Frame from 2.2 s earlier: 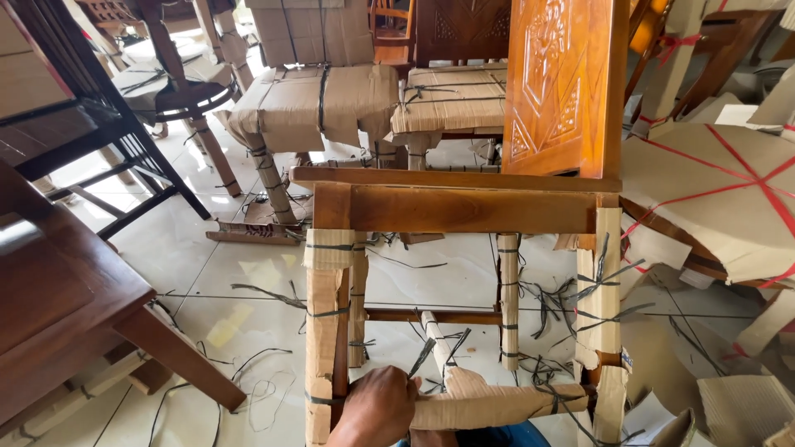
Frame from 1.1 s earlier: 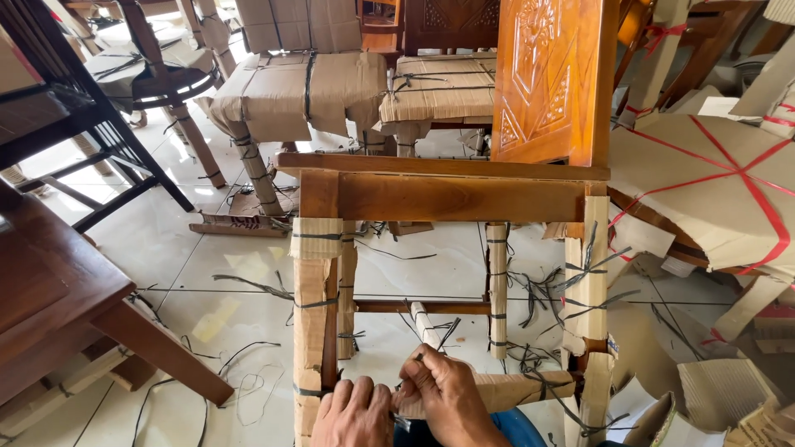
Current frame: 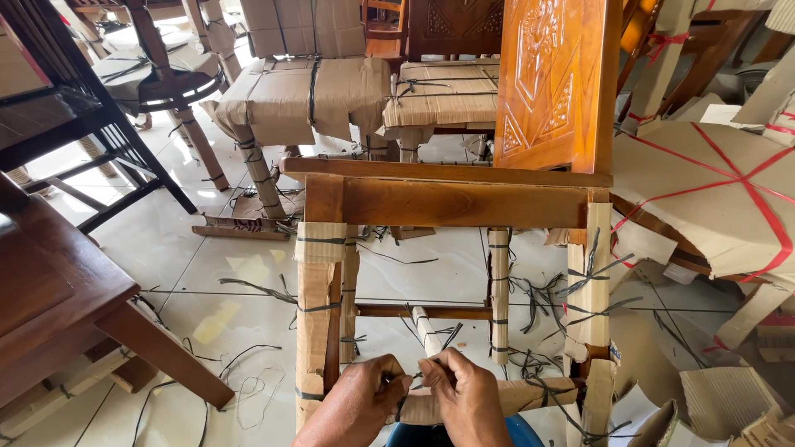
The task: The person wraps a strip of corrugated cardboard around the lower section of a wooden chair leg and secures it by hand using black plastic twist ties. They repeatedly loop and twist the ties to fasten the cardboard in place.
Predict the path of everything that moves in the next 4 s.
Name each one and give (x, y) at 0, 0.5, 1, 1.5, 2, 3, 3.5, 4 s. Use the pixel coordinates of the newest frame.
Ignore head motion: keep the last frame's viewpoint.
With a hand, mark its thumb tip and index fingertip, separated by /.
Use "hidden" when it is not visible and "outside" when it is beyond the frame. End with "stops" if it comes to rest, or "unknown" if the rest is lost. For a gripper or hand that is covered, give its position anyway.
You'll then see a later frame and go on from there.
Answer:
black plastic tie: (410, 382) (400, 389) (398, 395) (408, 389) (404, 404) (396, 400) stops
left hand: (408, 378)/(396, 396) (399, 392)/(379, 412) (396, 392)/(393, 416) (403, 391)/(406, 413) (409, 391)/(408, 411) (389, 392)/(397, 391) (399, 389)/(403, 396) (394, 372)/(386, 383)
right hand: (421, 363)/(428, 381) (414, 352)/(408, 367) (406, 400)/(400, 403) (432, 379)/(425, 386) (429, 399)/(419, 405) (405, 411)/(403, 414) (405, 402)/(402, 386) (404, 412)/(416, 420)

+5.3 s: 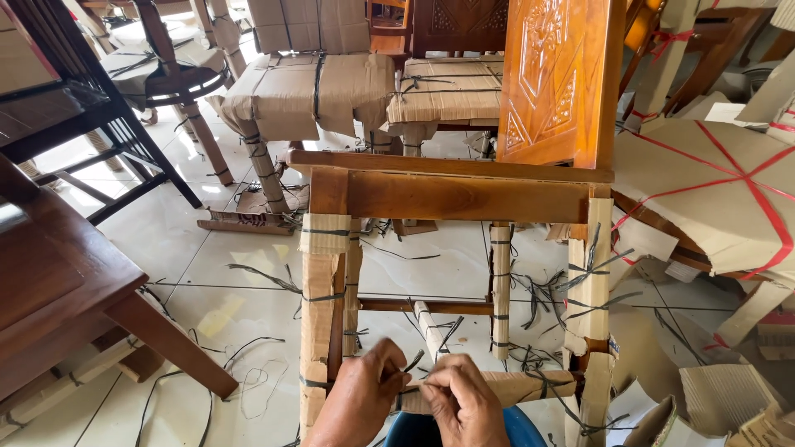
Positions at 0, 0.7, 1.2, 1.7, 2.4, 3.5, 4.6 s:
left hand: (405, 375)/(399, 372) (396, 374)/(402, 379) (386, 378)/(389, 345) (396, 385)/(391, 379) (397, 387)/(395, 381) (385, 379)/(381, 380) (400, 390)/(393, 394)
right hand: (423, 384)/(428, 392) (415, 387)/(415, 356) (405, 386)/(402, 373) (411, 378)/(407, 382) (408, 375)/(406, 379) (408, 404)/(413, 413) (411, 402)/(411, 415)

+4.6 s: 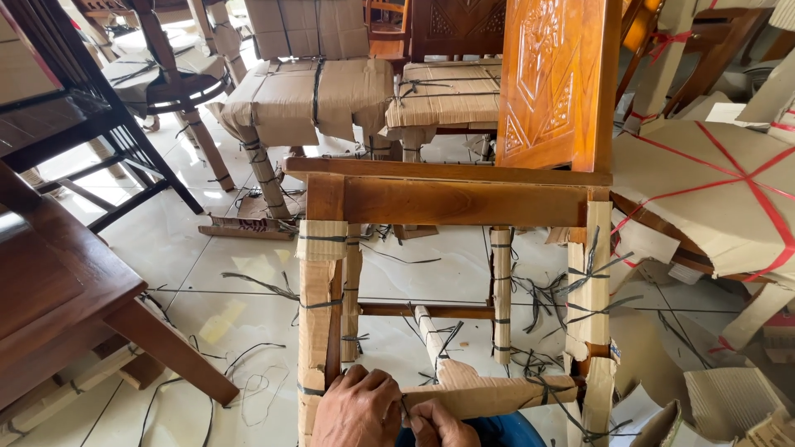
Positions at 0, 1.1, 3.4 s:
left hand: (398, 398)/(392, 401) (393, 398)/(394, 399) (333, 351)/(336, 365)
right hand: (410, 409)/(410, 423) (414, 423)/(409, 437) outside

